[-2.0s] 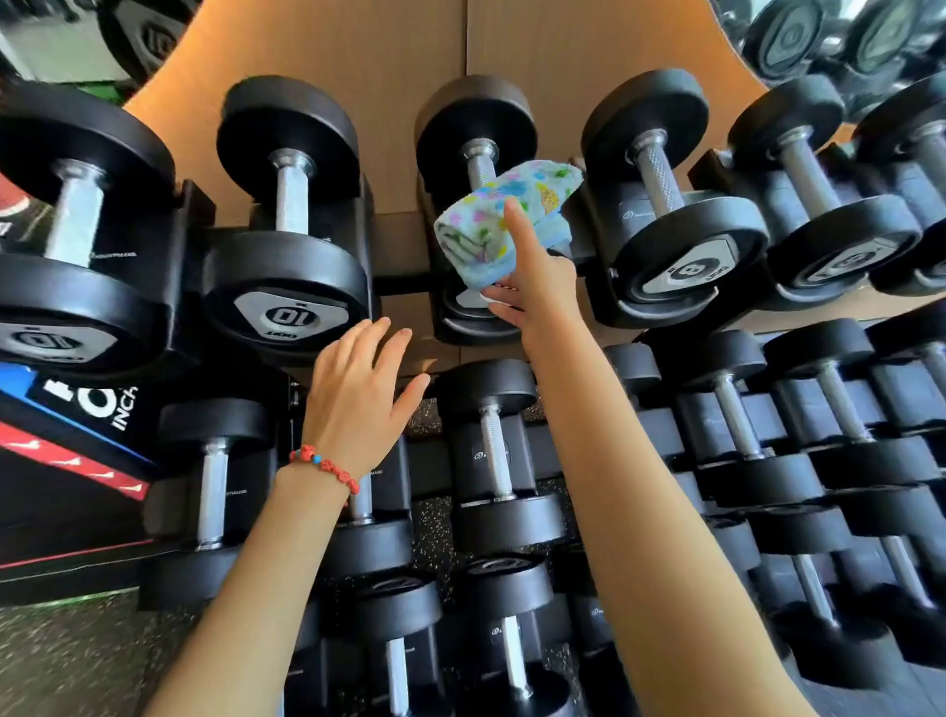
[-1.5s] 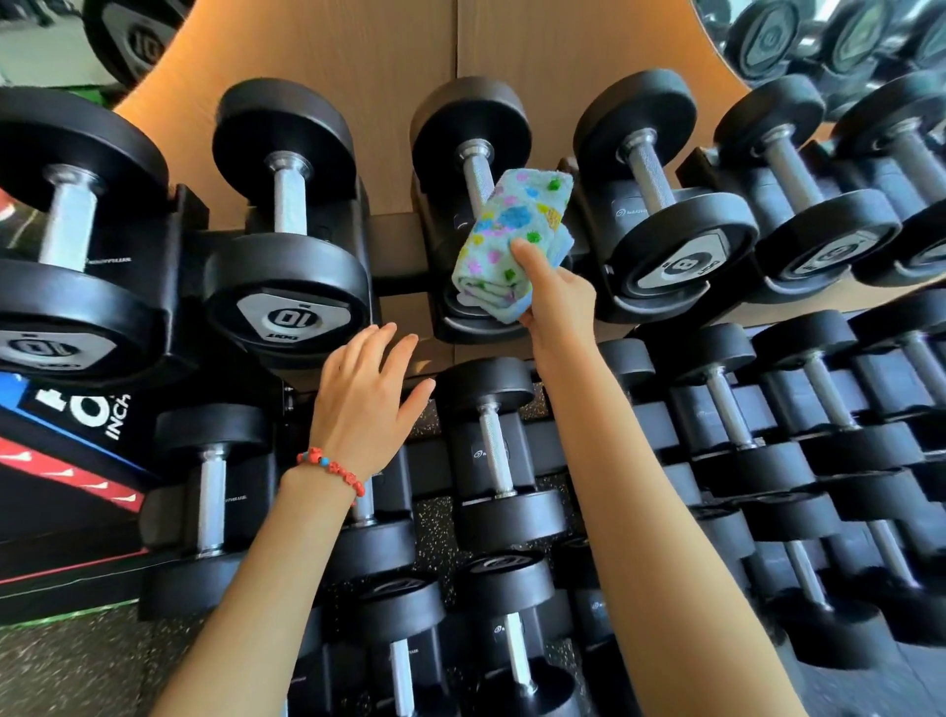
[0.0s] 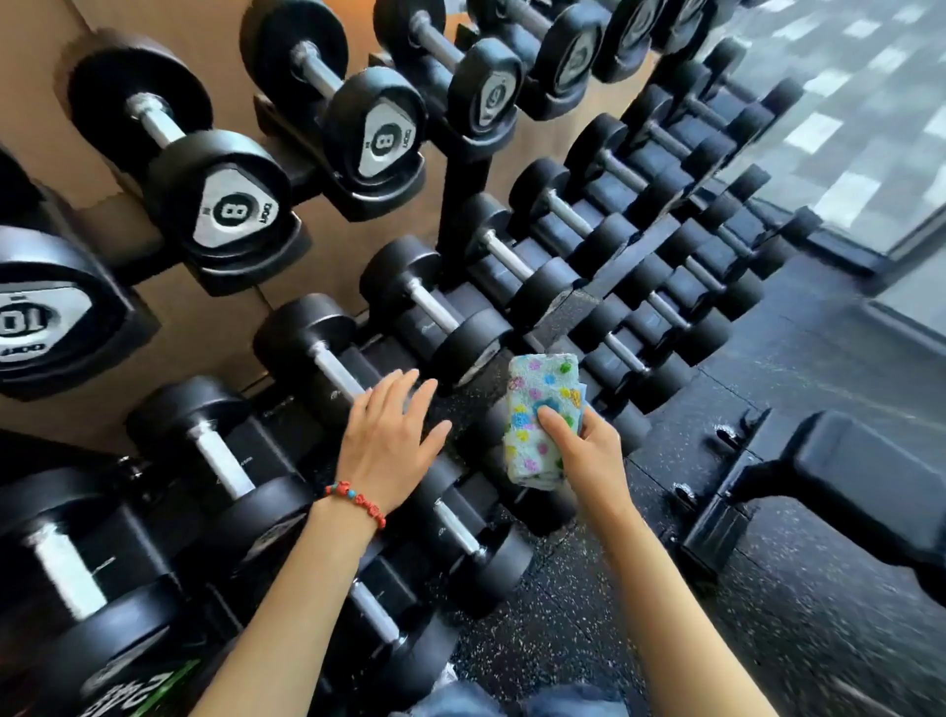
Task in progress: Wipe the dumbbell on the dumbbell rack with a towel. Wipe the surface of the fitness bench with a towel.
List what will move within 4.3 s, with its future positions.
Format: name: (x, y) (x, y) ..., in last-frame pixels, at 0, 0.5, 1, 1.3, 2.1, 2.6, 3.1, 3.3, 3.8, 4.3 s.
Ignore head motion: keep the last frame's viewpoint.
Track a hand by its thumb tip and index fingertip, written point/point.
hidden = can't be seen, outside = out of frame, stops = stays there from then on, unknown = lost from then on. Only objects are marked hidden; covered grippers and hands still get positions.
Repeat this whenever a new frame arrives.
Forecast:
light blue patterned towel: (542, 418) (897, 554) outside outside outside (906, 508) (863, 479) (867, 475) (858, 459) (843, 455)
left hand: (436, 433)/(423, 391) (751, 519)/(745, 469) (942, 513)/(942, 470) outside (924, 451)/(892, 439) (844, 455)/(832, 441) (825, 456)/(824, 440) (825, 456)/(825, 440) (821, 452)/(823, 438) (808, 453)/(811, 437)
right hand: (538, 409)/(539, 410) (895, 534)/(897, 537) outside outside outside (903, 504)/(920, 495) (862, 470)/(870, 474) (867, 466)/(879, 469) (856, 450)/(868, 452) (841, 447)/(849, 449)

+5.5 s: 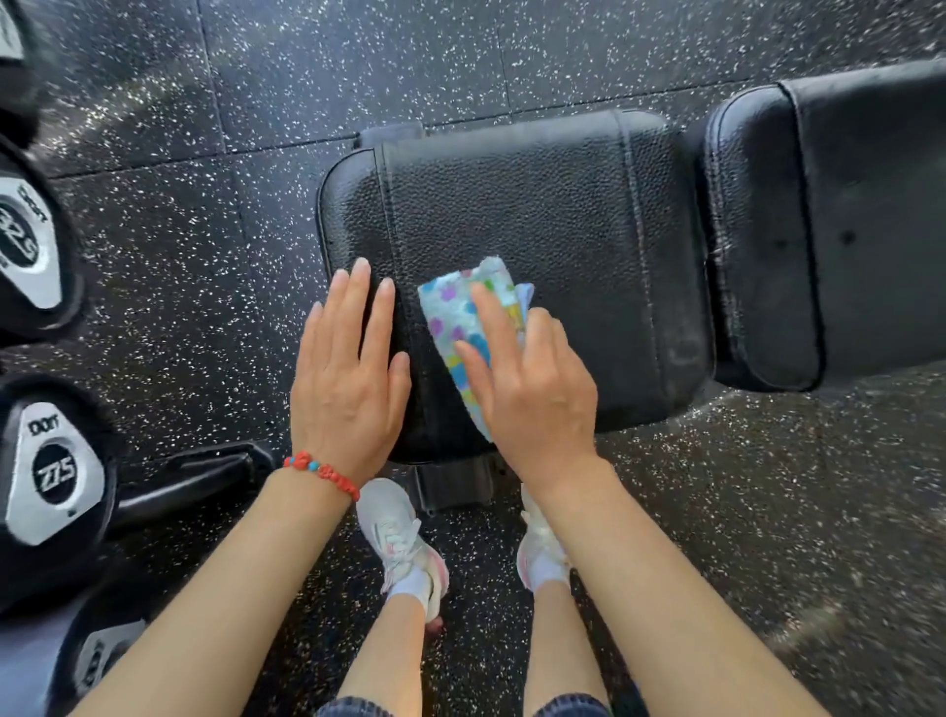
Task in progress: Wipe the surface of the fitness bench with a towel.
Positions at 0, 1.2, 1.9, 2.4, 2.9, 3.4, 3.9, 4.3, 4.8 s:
light blue patterned towel: (476, 340) (703, 279) (787, 176) (883, 298) (866, 175) (890, 159) (902, 170) outside outside
left hand: (393, 343)/(376, 279) (569, 308)/(538, 247) (646, 278)/(622, 215) (756, 273)/(734, 208) (761, 255)/(740, 191) (762, 250)/(737, 190) (821, 216)/(804, 149) stops
right hand: (472, 329)/(496, 289) (691, 263)/(707, 221) (780, 159)/(801, 120) (876, 280)/(884, 244) (865, 156)/(878, 119) (891, 134)/(890, 110) (908, 151)/(908, 125) outside outside

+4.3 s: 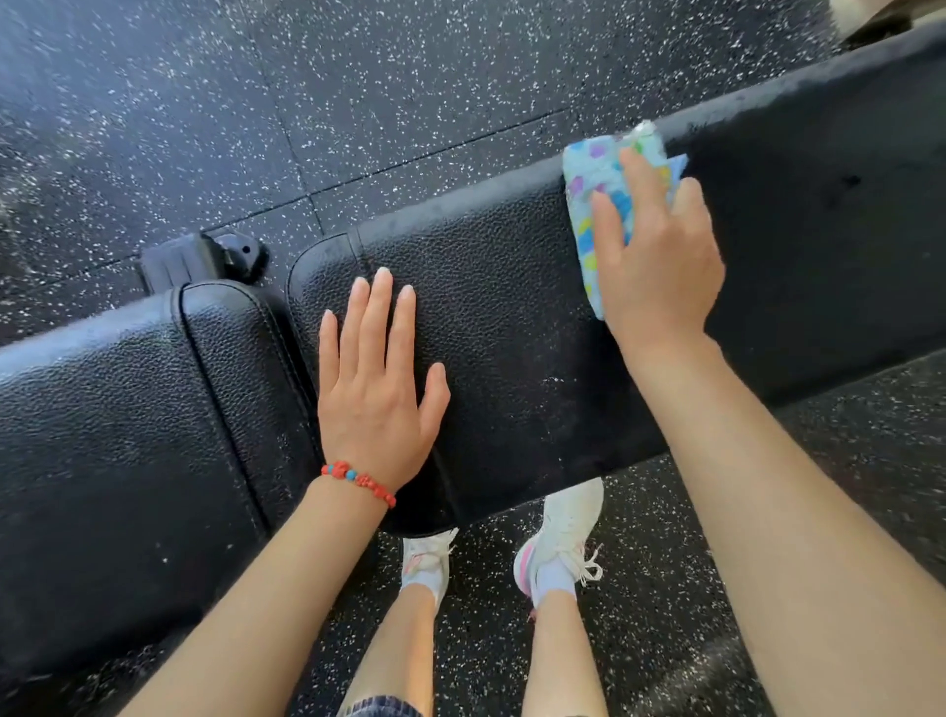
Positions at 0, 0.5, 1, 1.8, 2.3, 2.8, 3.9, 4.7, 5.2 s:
light blue patterned towel: (618, 214) (657, 284) (703, 345) (645, 308) (700, 183) (813, 156) outside (934, 201) (903, 106)
left hand: (429, 349)/(395, 284) (428, 352)/(394, 287) (431, 354)/(398, 290) (542, 321)/(513, 251) (588, 294)/(549, 236) (642, 296)/(605, 232) (733, 256)/(702, 193) (833, 195)/(811, 130) (829, 195)/(809, 127)
right hand: (607, 186)/(637, 140) (639, 270)/(666, 232) (691, 325)/(712, 288) (644, 303)/(654, 270) (694, 176)/(705, 142) (813, 142)/(829, 99) outside (941, 183)/(938, 153) (933, 74)/(873, 65)

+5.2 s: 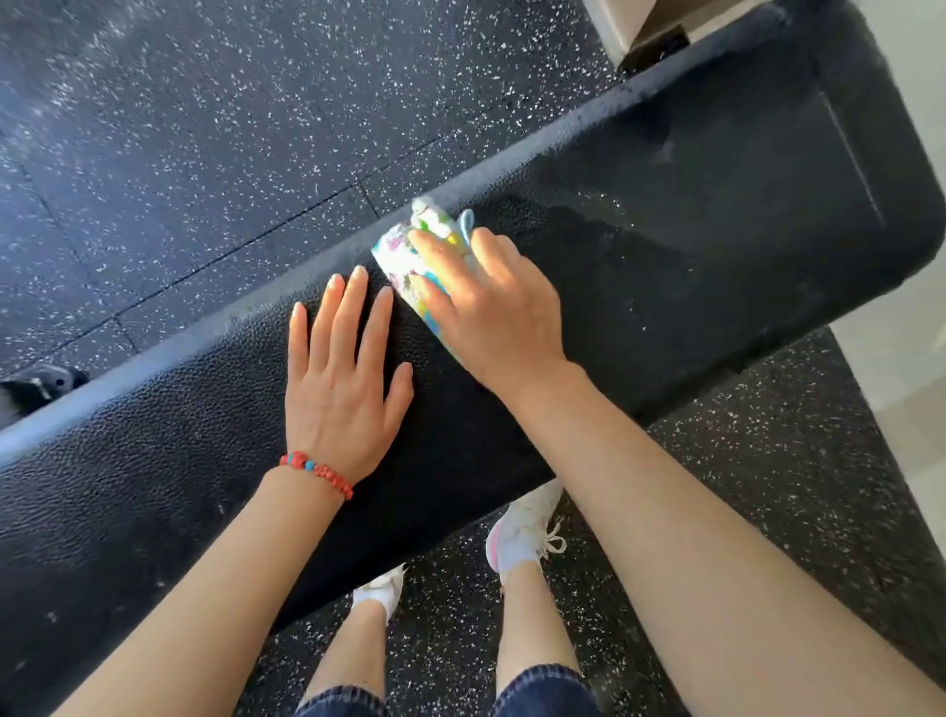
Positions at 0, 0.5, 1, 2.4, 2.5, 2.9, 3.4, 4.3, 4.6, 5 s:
light blue patterned towel: (430, 271) (530, 255) (606, 307) (772, 92) (696, 120) (662, 136) (839, 81) (899, 326) (886, 463) outside
left hand: (402, 354)/(377, 287) (476, 329)/(443, 263) (503, 316)/(473, 251) (606, 268)/(584, 198) (610, 269)/(585, 198) (611, 265)/(583, 201) (692, 222)/(680, 151) (704, 250)/(685, 172) (722, 311)/(718, 243) (896, 475)/(885, 410)
right hand: (417, 255)/(408, 227) (548, 235)/(532, 242) (599, 300)/(600, 268) (769, 59)/(782, 23) (685, 122)/(689, 81) (666, 117)/(662, 78) (850, 44)/(873, 16) (901, 304)/(927, 280) (880, 446)/(911, 423) outside

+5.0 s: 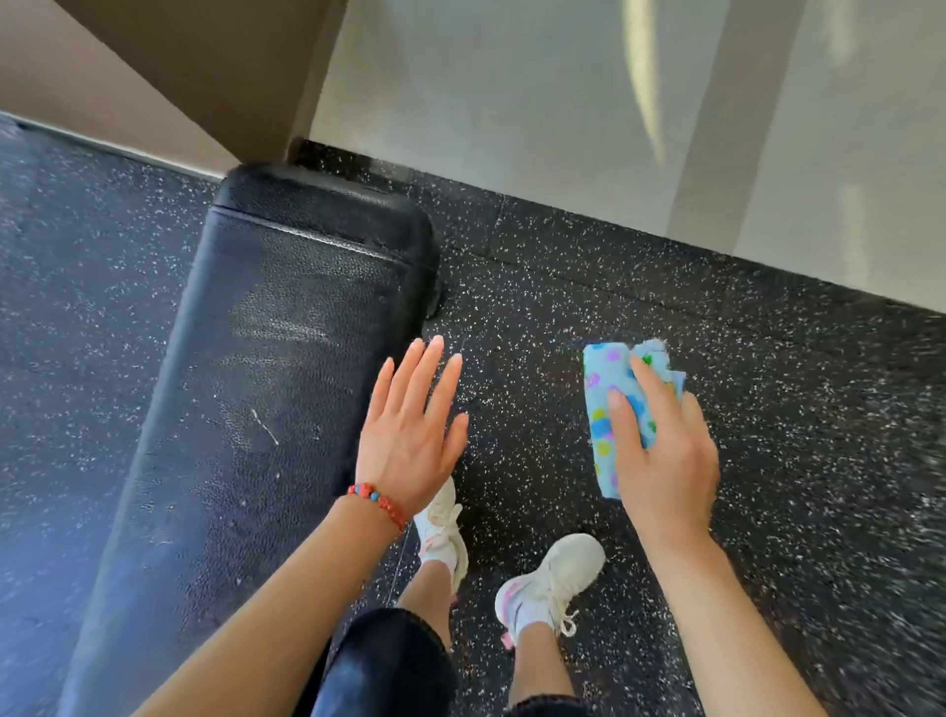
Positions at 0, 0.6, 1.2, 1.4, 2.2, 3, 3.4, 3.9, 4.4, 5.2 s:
light blue patterned towel: (627, 414) outside outside outside hidden outside outside outside outside outside
left hand: (460, 409)/(449, 363) outside/(943, 473) outside outside unknown
right hand: (615, 393)/(631, 359) outside outside outside unknown

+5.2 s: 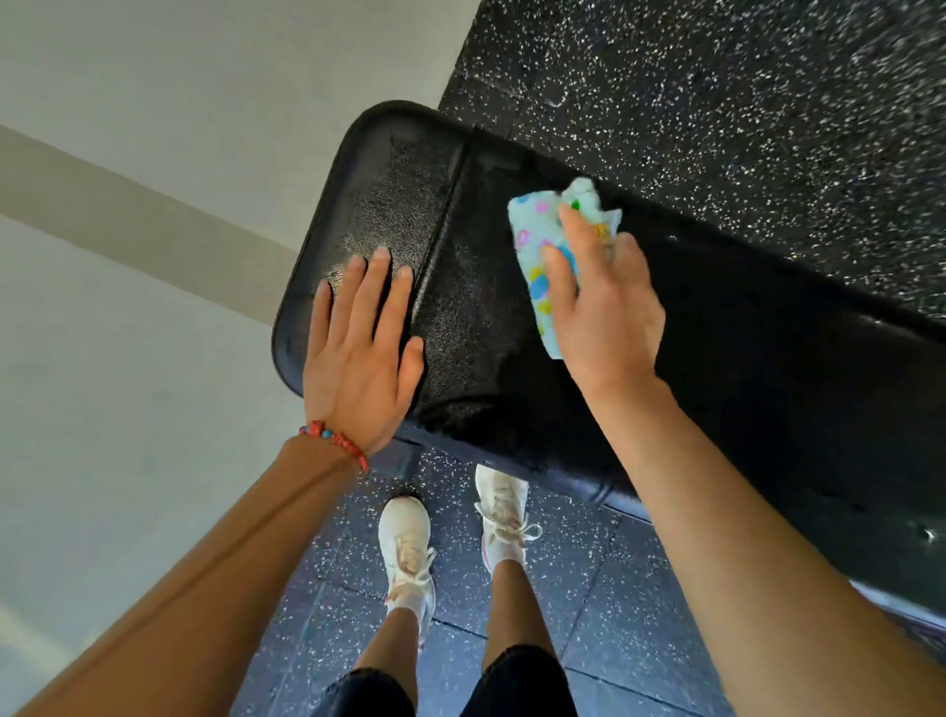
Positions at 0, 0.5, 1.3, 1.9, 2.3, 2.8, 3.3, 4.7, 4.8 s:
light blue patterned towel: (559, 263) (559, 236) (575, 399) (667, 416) (847, 437) (829, 367) (792, 434) outside outside
left hand: (413, 329)/(397, 267) (415, 332)/(402, 270) (460, 377)/(461, 316) (599, 408)/(592, 344) (649, 395)/(639, 334) (650, 386)/(645, 326) (709, 429)/(707, 370) (803, 463)/(800, 401) (801, 462)/(798, 401)
right hand: (549, 250)/(564, 211) (548, 219)/(580, 182) (575, 389)/(589, 359) (654, 410)/(685, 384) (858, 419)/(892, 402) (844, 344)/(870, 311) (801, 426)/(818, 397) outside outside

